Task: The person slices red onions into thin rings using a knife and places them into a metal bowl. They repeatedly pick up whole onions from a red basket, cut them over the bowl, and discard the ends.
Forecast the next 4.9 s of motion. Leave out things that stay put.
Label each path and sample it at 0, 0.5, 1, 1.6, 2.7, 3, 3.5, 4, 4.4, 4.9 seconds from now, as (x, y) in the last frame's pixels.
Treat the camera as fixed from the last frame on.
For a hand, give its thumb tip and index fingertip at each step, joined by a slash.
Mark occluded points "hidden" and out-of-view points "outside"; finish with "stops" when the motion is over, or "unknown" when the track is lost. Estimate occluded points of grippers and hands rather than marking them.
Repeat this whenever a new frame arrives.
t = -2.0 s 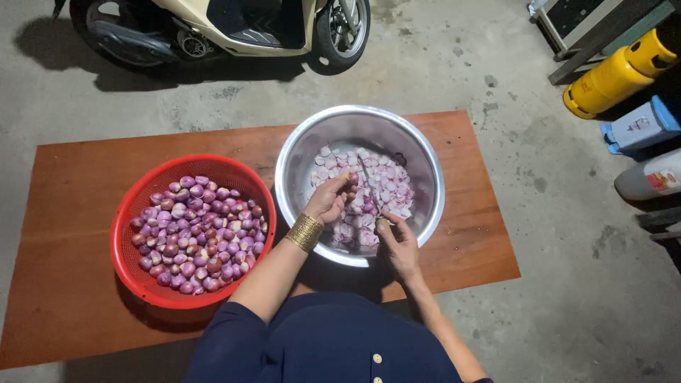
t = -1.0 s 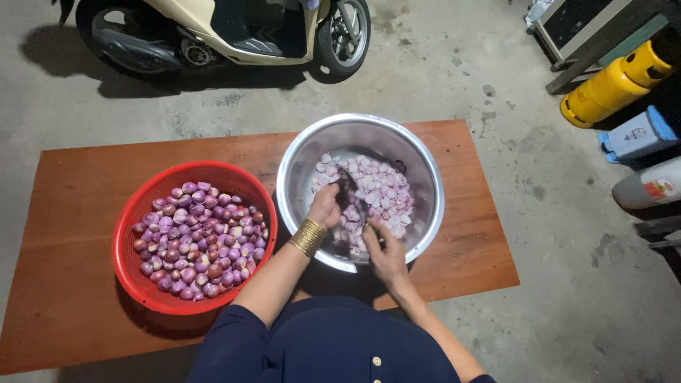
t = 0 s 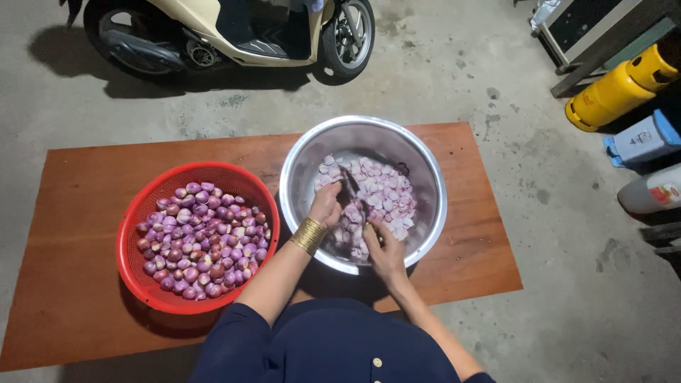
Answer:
knife with dark blade and wooden handle: (361, 206) (362, 201) (369, 195) (370, 198) (367, 204) (362, 210) (371, 202) (370, 209) (372, 201) (367, 210)
small peeled red onion: (344, 188) (346, 193) (359, 195) (358, 194) (349, 191) (342, 192) (357, 198) (348, 196) (360, 198) (346, 195)
left hand: (337, 186)/(340, 188) (348, 189)/(348, 189) (357, 189)/(360, 192) (356, 186)/(360, 190) (347, 188)/(349, 189) (343, 188)/(346, 186) (357, 191)/(358, 192) (346, 195)/(350, 194) (360, 194)/(358, 193) (359, 195)/(360, 184)
right hand: (367, 231)/(370, 219) (367, 225)/(370, 212) (375, 218)/(378, 208) (374, 221)/(377, 210) (373, 232)/(376, 217) (368, 237)/(371, 222) (377, 227)/(380, 215) (372, 237)/(375, 221) (375, 227)/(378, 212) (372, 238)/(376, 223)

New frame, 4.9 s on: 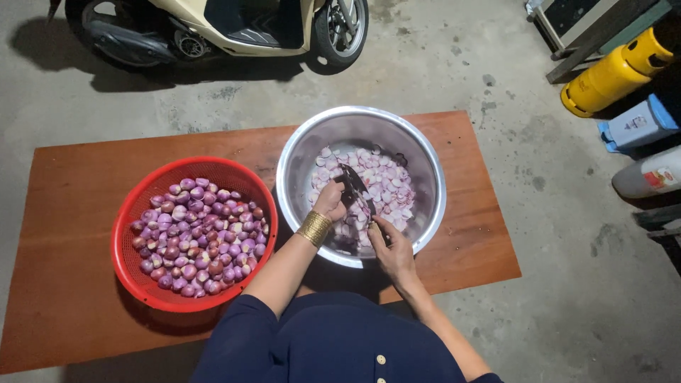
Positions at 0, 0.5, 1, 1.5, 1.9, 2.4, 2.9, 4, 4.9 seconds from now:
knife with dark blade and wooden handle: (365, 202) (371, 189) (367, 199) (377, 189) (386, 189) (376, 190) (359, 192) stops
small peeled red onion: (344, 187) (365, 193) (348, 186) hidden hidden hidden hidden hidden hidden
small peeled red onion: hidden hidden hidden hidden hidden (243, 174) (332, 177) (341, 186) (345, 185)
left hand: (356, 187)/(357, 176) (365, 194)/(358, 183) (348, 189)/(350, 178) (352, 196)/(347, 178) (235, 187)/(234, 182) (238, 165)/(241, 168) (332, 172)/(333, 171) (344, 180)/(343, 178) (346, 180)/(344, 179)
right hand: (371, 230)/(374, 215) (375, 214)/(378, 200) (373, 227)/(377, 211) (378, 213)/(384, 200) (390, 218)/(407, 196) (382, 219)/(394, 201) (365, 223)/(374, 204) (366, 222)/(370, 210) (366, 215)/(372, 205)

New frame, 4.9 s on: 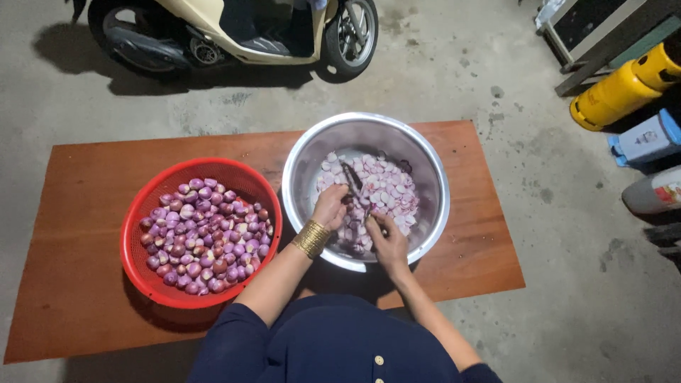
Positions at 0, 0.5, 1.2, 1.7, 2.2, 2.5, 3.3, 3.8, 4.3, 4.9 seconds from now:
knife with dark blade and wooden handle: (362, 199) (361, 204) (367, 198) (365, 200) (366, 200) (367, 199) (369, 196) (369, 197) (374, 197) (380, 194)
left hand: (350, 186)/(348, 185) (342, 187)/(339, 183) (352, 187)/(353, 186) (352, 188)/(351, 185) (355, 190)/(354, 186) (353, 188)/(350, 181) (356, 186)/(352, 176) (355, 186)/(349, 177) (373, 194)/(376, 184) (376, 222)/(362, 218)
right hand: (369, 221)/(375, 212) (369, 230)/(372, 218) (375, 220)/(379, 210) (372, 223)/(376, 214) (374, 222)/(378, 213) (374, 219)/(377, 213) (375, 218)/(379, 211) (377, 219)/(379, 211) (382, 225)/(399, 202) (391, 223)/(410, 196)

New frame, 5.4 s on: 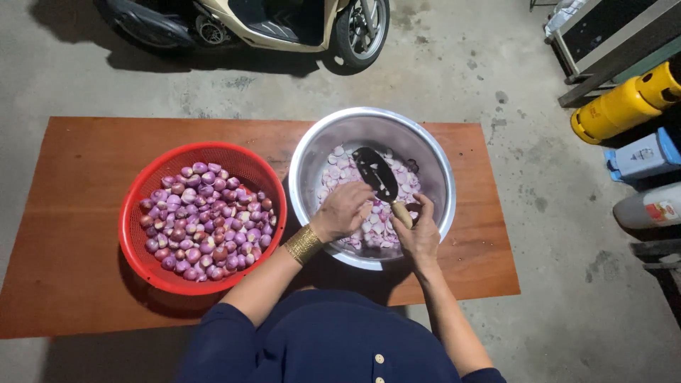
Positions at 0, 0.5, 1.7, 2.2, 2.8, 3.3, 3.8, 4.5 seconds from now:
knife with dark blade and wooden handle: (386, 189) (380, 193) (397, 197) (409, 194) (391, 202) (373, 198) (367, 205) (372, 197)
small peeled red onion: hidden hidden hidden hidden (239, 184) (327, 168) (341, 179) (355, 189)
left hand: (375, 208)/(377, 198) (385, 221)/(393, 209) (362, 206)/(361, 188) (339, 196)/(343, 183) (236, 175)/(241, 176) (321, 169)/(326, 162) (345, 174)/(348, 169) (355, 185)/(356, 185)
right hand: (392, 220)/(417, 194) (386, 220)/(414, 197) (416, 217)/(402, 219) (414, 218)/(418, 217) (398, 232)/(404, 224) (378, 233)/(387, 219) (369, 238)/(386, 214) (372, 223)/(380, 208)

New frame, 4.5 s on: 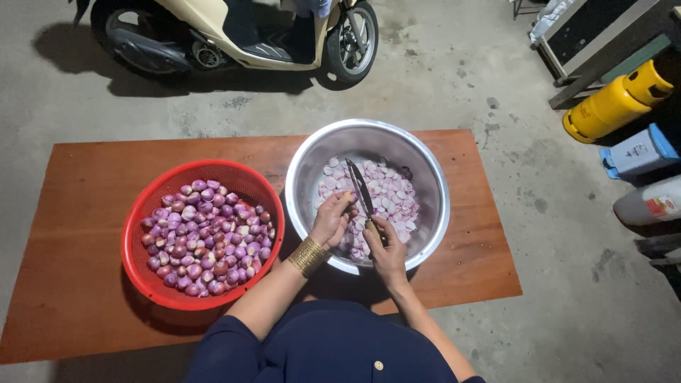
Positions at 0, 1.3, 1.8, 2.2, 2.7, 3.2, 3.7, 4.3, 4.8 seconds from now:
knife with dark blade and wooden handle: (367, 205) (359, 214) (365, 202) (359, 216) (365, 202) (369, 201) (360, 218) (360, 211) (366, 202)
small peeled red onion: (351, 199) (334, 194) (349, 198) (333, 190) (349, 196) (353, 196) (334, 191) (336, 192) (348, 194)
left hand: (351, 195)/(351, 194) (333, 191)/(334, 185) (350, 191)/(350, 190) (336, 185)/(339, 182) (351, 190)/(351, 190) (353, 192)/(354, 192) (339, 189)/(342, 185) (337, 188)/(341, 186) (351, 188)/(351, 188)
right hand: (368, 230)/(375, 215) (362, 241)/(368, 224) (367, 226)/(373, 213) (360, 243)/(366, 227) (366, 226)/(372, 211) (371, 225)/(378, 210) (364, 245)/(370, 228) (362, 238)/(368, 221) (368, 229)/(374, 213)

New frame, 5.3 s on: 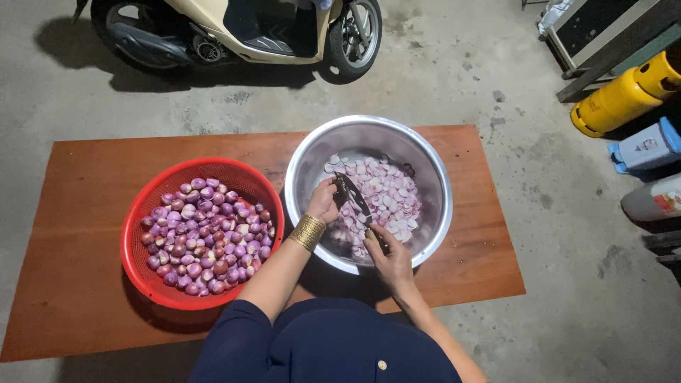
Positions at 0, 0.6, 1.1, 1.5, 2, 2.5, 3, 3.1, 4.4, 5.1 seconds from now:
knife with dark blade and wooden handle: (364, 213) (368, 207) (364, 206) (363, 198) (361, 202) (362, 197) (379, 198) (372, 204) (382, 204) (369, 209)
small peeled red onion: (336, 188) (346, 188) (344, 188) (355, 197) (351, 198) (351, 203) hidden hidden hidden hidden
small peeled red onion: hidden hidden hidden hidden hidden hidden hidden hidden (302, 176) (337, 185)
left hand: (340, 188)/(341, 179) (353, 188)/(346, 178) (345, 186)/(337, 177) (358, 197)/(350, 189) (350, 198)/(345, 190) (355, 205)/(348, 196) (362, 220)/(361, 212) (367, 220)/(365, 197) (298, 178)/(307, 172) (335, 181)/(335, 182)
right hand: (366, 241)/(373, 224) (372, 232)/(377, 217) (369, 232)/(375, 217) (373, 222)/(378, 210) (367, 224)/(372, 213) (367, 220)/(375, 204) (390, 228)/(412, 199) (390, 232)/(410, 201) (398, 225)/(394, 215) (374, 239)/(380, 219)

